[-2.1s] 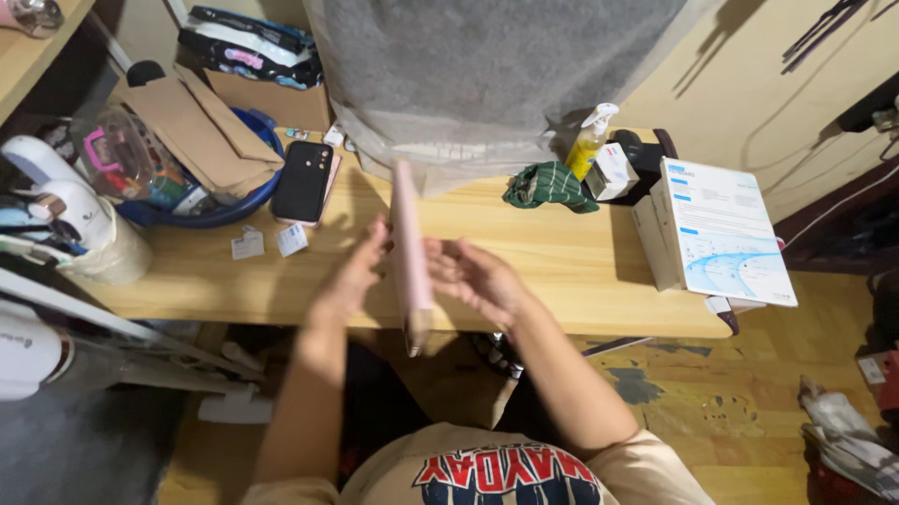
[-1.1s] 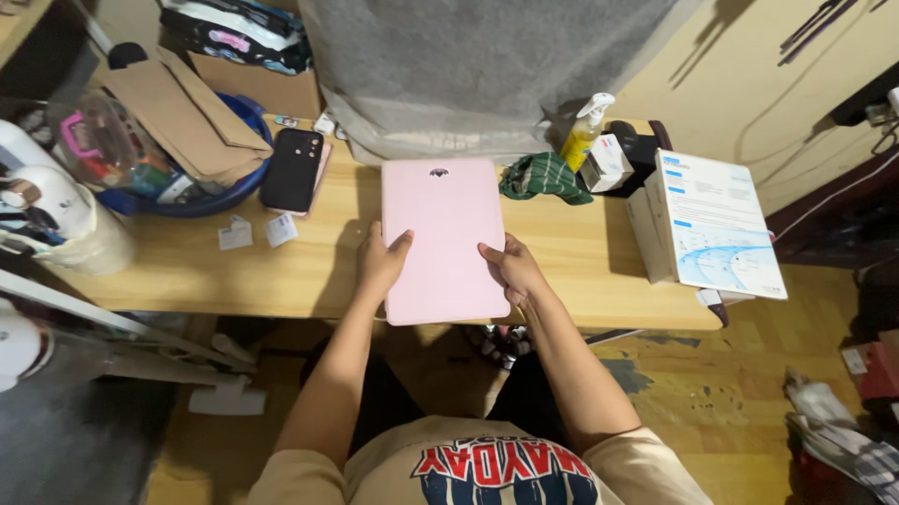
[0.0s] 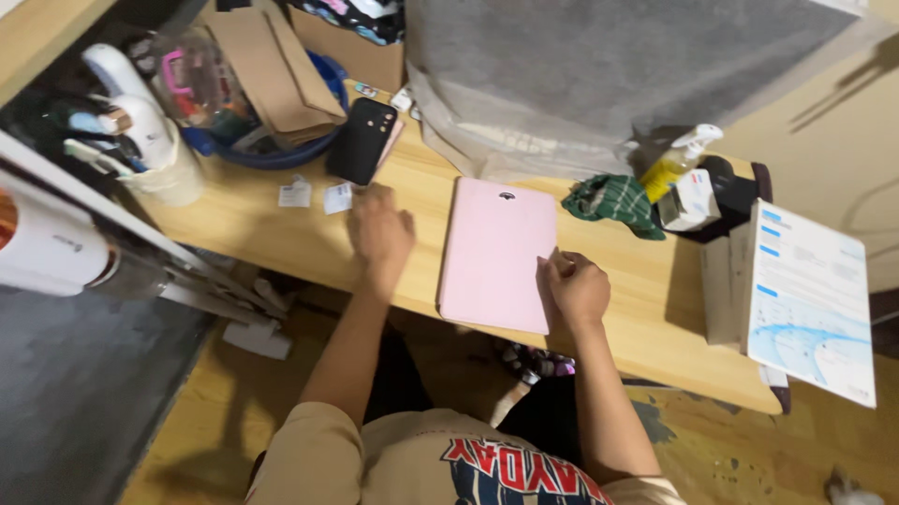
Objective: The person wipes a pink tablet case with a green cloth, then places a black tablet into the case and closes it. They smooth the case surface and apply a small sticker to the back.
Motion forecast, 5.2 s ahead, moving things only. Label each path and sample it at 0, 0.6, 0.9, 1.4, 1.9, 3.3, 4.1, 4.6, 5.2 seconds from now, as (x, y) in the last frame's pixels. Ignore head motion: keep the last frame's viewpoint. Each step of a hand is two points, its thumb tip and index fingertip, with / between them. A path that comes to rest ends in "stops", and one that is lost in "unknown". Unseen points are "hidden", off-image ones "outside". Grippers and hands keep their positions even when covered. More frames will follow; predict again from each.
small white wipe packet: (337, 199) (441, 268) (476, 286) (498, 290) (501, 278) (313, 190) (325, 197) stops
small white cleaning wipe: hidden hidden hidden hidden hidden (510, 241) (498, 181) (491, 179) (490, 172)
left hand: (407, 214)/(386, 190) (440, 262)/(440, 256) (480, 281)/(477, 276) (502, 272)/(501, 275) (497, 252)/(496, 255) (331, 188)/(312, 172) (488, 272)/(461, 220) stops
right hand: (542, 261)/(564, 255) (504, 264)/(501, 250) (496, 284)/(493, 280) (513, 286)/(516, 283) (513, 320)/(512, 310) (513, 246)/(512, 242) (491, 198)/(489, 193) (492, 177)/(490, 173) (489, 172)/(484, 170)

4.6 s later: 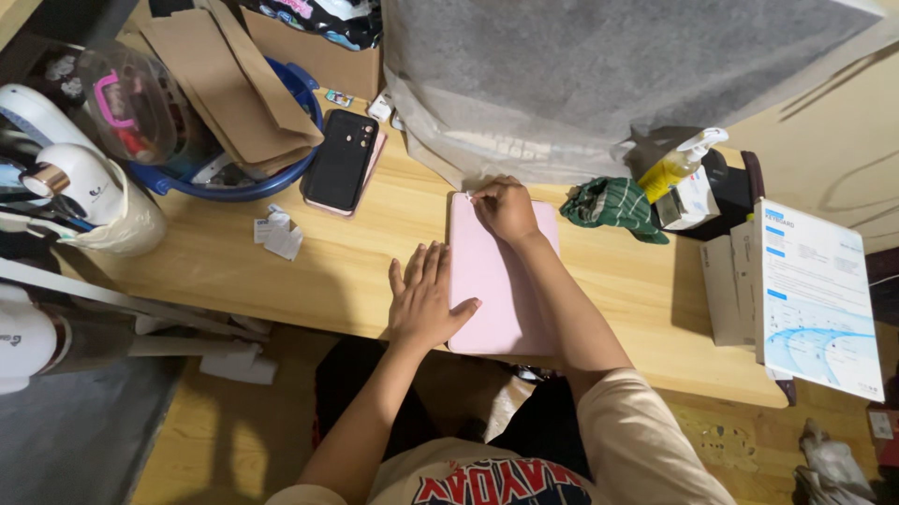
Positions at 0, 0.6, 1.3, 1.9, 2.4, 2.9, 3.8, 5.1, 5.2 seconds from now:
small white cleaning wipe: (471, 196) (469, 190) (461, 189) (471, 218) (468, 283) (465, 350) (450, 341) (478, 335) (477, 333)
left hand: (477, 301)/(443, 246) (478, 300)/(442, 245) (474, 297)/(442, 248) (441, 279)/(428, 237) (441, 276)/(428, 237) (438, 278)/(443, 247) (437, 280)/(446, 248) (448, 251)/(441, 228) (448, 251)/(442, 228)
right hand: (471, 195)/(469, 190) (468, 190)/(462, 189) (459, 193)/(450, 186) (472, 233)/(460, 231) (470, 284)/(461, 282) (477, 354)/(467, 351) (467, 345)/(453, 340) (488, 350)/(483, 346) (490, 347)/(484, 343)

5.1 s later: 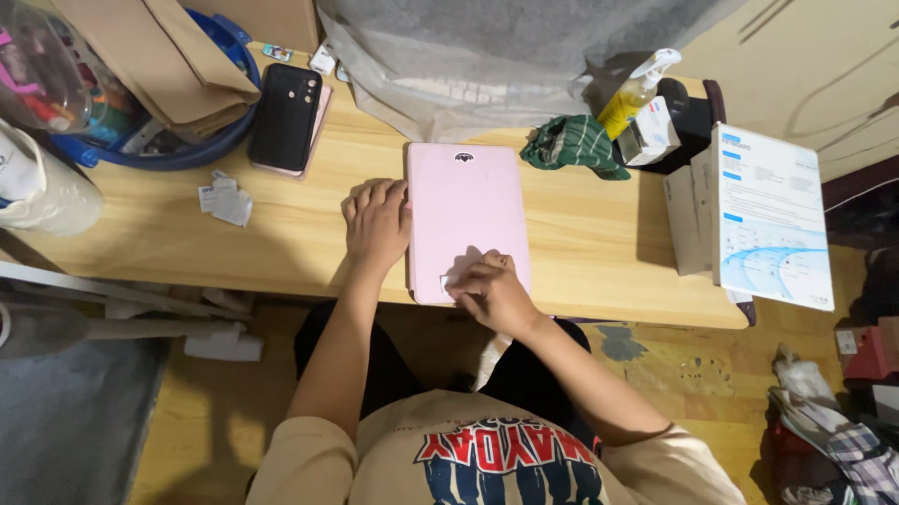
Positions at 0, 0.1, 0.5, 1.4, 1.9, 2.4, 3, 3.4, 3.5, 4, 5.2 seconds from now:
small white cleaning wipe: (447, 285) (446, 283) (443, 284) (437, 286) (438, 269) (440, 253) (441, 180) (427, 160) (423, 156) hidden hidden
right hand: (458, 299)/(452, 294) (460, 296)/(454, 292) (441, 244)/(432, 238) (444, 288)/(441, 287) (455, 273)/(446, 269) (452, 257)/(444, 255) (447, 191)/(441, 189) (434, 148)/(426, 146) (429, 160)/(422, 157) (481, 140)/(479, 148) (487, 153)/(487, 160)

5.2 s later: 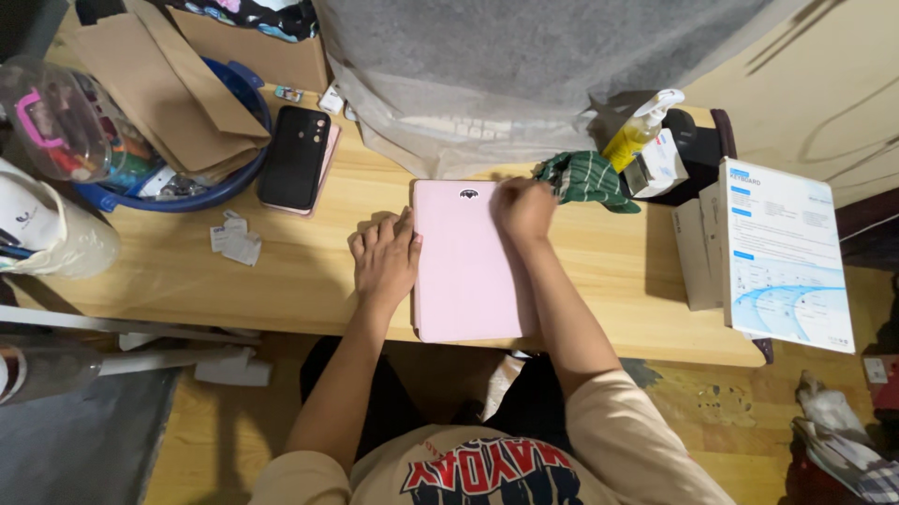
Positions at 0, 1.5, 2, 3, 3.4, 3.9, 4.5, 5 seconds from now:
small white cleaning wipe: hidden hidden hidden hidden hidden hidden (532, 237) (517, 275)
left hand: (420, 239)/(409, 211) (405, 248)/(411, 214) (404, 247)/(411, 214) (403, 247)/(409, 215) (403, 245)/(409, 212) (402, 243)/(409, 212) (399, 241)/(406, 212) (503, 277)/(504, 265)
right hand: (496, 186)/(495, 192) (469, 227)/(461, 224) (471, 234)/(465, 236) (508, 216)/(501, 231) (481, 254)/(476, 253) (473, 278)/(463, 274) (545, 244)/(541, 238) (531, 276)/(523, 274)

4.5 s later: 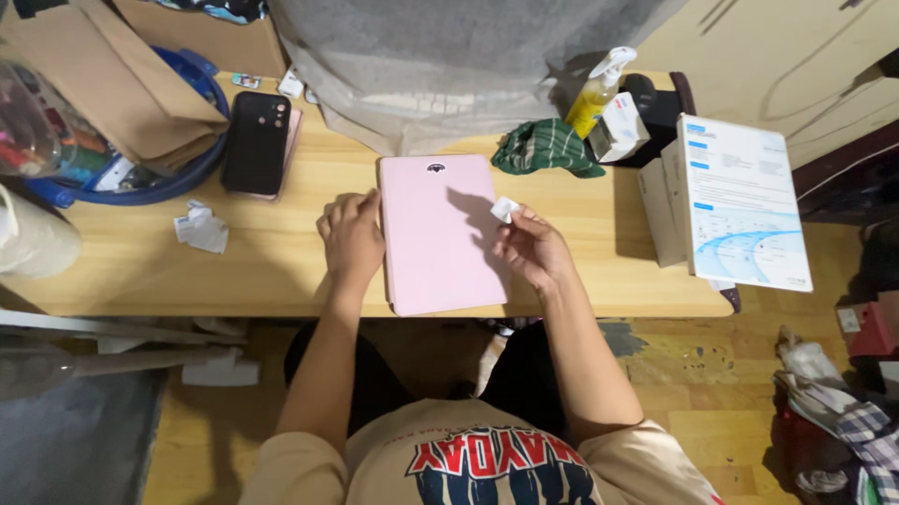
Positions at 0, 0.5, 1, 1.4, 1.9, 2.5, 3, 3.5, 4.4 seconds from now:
small white cleaning wipe: (503, 209) (490, 245) (494, 263) (491, 260) (487, 251) (464, 157) (452, 189) (420, 231) (472, 160)
left hand: (374, 224)/(378, 195) (475, 248)/(475, 237) (481, 260)/(482, 260) (483, 264)/(486, 265) (470, 263)/(471, 263) (370, 206)/(366, 196) (380, 208)/(379, 208) (380, 211)/(378, 208) (383, 216)/(383, 203)
right hand: (516, 215)/(512, 210) (503, 245)/(495, 244) (518, 257)/(515, 252) (499, 267)/(501, 263) (504, 240)/(506, 235) (463, 175)/(464, 171) (461, 193)/(463, 185) (431, 229)/(423, 227) (475, 139)/(469, 146)

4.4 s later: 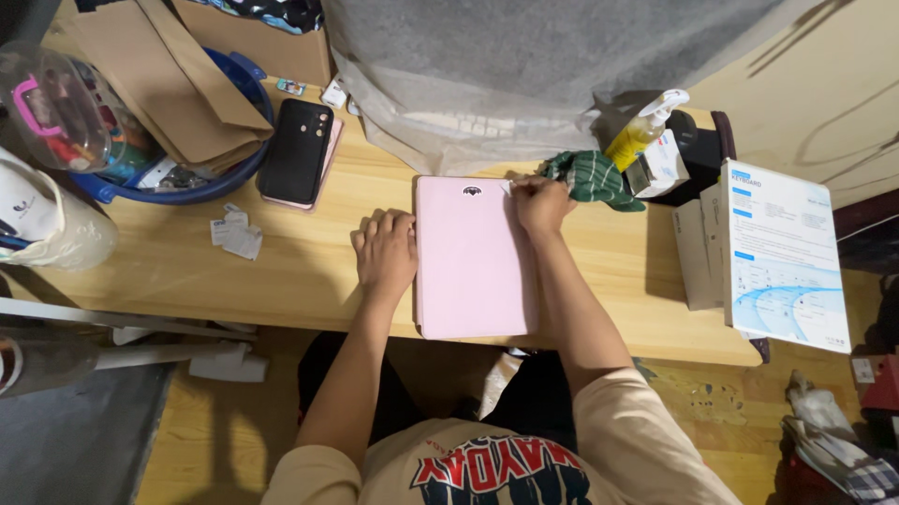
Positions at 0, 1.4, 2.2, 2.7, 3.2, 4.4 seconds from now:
pink tablet case: (475, 257) (487, 266) (503, 268) (497, 272) (495, 271) (488, 264)
small white cleaning wipe: (508, 187) (468, 277) (451, 276) hidden hidden (455, 300)
left hand: (411, 235)/(412, 221) (429, 212)/(434, 204) (426, 213)/(442, 200) (396, 213)/(442, 198) (378, 219)/(437, 200) (435, 204)/(437, 195)
right hand: (514, 166)/(507, 173) (479, 277)/(486, 289) (459, 281)/(459, 284) (450, 346)/(444, 345) (449, 260)/(444, 256) (466, 306)/(460, 308)

